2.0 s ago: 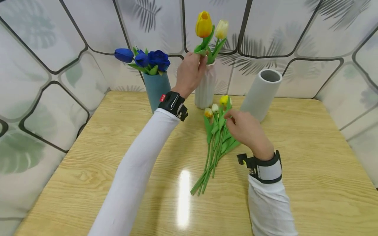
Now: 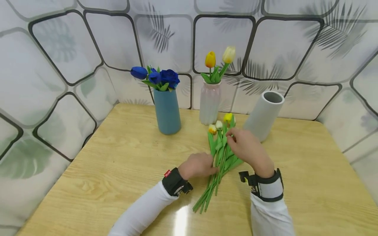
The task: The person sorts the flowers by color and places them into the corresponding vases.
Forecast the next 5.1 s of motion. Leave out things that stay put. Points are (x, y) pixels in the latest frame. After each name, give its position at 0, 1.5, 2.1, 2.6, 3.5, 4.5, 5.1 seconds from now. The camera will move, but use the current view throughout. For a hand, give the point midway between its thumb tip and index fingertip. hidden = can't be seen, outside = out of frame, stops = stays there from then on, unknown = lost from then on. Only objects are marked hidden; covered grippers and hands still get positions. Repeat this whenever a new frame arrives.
yellow tulip: (226, 136) (223, 140) (224, 141) (224, 141) (239, 100) (239, 67) (229, 64)
left hand: (213, 169) (198, 155) (198, 157) (199, 157) (196, 153) (197, 152) (198, 155)
right hand: (227, 136) (221, 148) (226, 149) (226, 152) (230, 117) (223, 72) (220, 78)

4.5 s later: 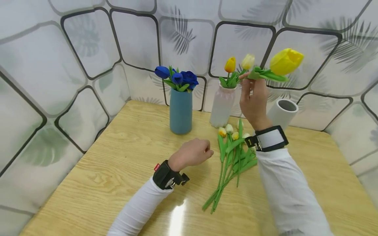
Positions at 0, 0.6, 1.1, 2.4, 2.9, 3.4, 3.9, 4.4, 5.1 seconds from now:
yellow tulip: (263, 73) (249, 70) (238, 68) stops
white tulip: (240, 143) (240, 143) (240, 143) (240, 143) (239, 143) (242, 136) (253, 112) (272, 107) (334, 103)
left hand: (210, 153) (211, 156) (212, 161) (206, 146) (206, 147) (206, 147) (207, 148) (207, 149) (208, 151)
right hand: (245, 77) (237, 83) (237, 97) (244, 150) (242, 150) (243, 144) (249, 124) (261, 117) (314, 103)

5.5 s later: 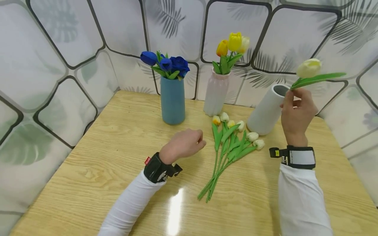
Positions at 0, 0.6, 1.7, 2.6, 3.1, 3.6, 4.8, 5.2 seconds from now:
white tulip: (302, 80) (289, 84) stops
white tulip: (226, 134) (226, 134) (225, 134) (241, 126) (254, 101) (316, 108) (307, 84) (310, 87)
right hand: (291, 90) (275, 112) (223, 146) (241, 136) (249, 117) (289, 102) (295, 97) (281, 111)

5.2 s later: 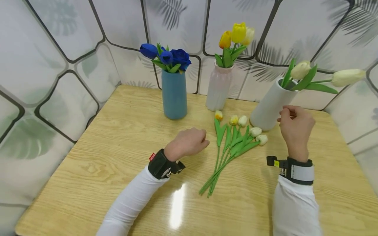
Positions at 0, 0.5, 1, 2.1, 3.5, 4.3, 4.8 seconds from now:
white tulip: (245, 149) (245, 149) (245, 149) (245, 149) (245, 149) (228, 146) (252, 116)
right hand: (286, 107) (289, 96) (275, 109) (225, 156) (234, 160) (226, 151) (252, 134)

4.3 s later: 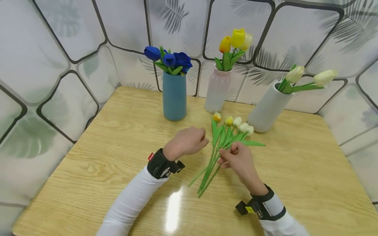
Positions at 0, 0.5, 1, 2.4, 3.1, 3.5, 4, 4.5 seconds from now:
white tulip: (232, 143) (255, 114) (323, 107) (331, 68) (302, 64) (308, 80) stops
right hand: (226, 151) (250, 134) (291, 106) (307, 75) (296, 90) (283, 109) (253, 122) (241, 132)

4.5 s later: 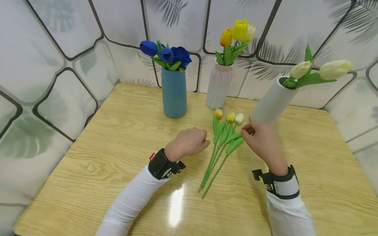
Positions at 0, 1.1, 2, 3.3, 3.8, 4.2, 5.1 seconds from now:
white tulip: (233, 146) (234, 142) (256, 130) (297, 105) (319, 84) (308, 75) (314, 58)
left hand: (204, 144) (208, 147) (208, 146) (208, 147) (208, 149) (208, 149) (210, 152)
right hand: (243, 131) (227, 158) (257, 139) (274, 104) (307, 78) (300, 79) (297, 78)

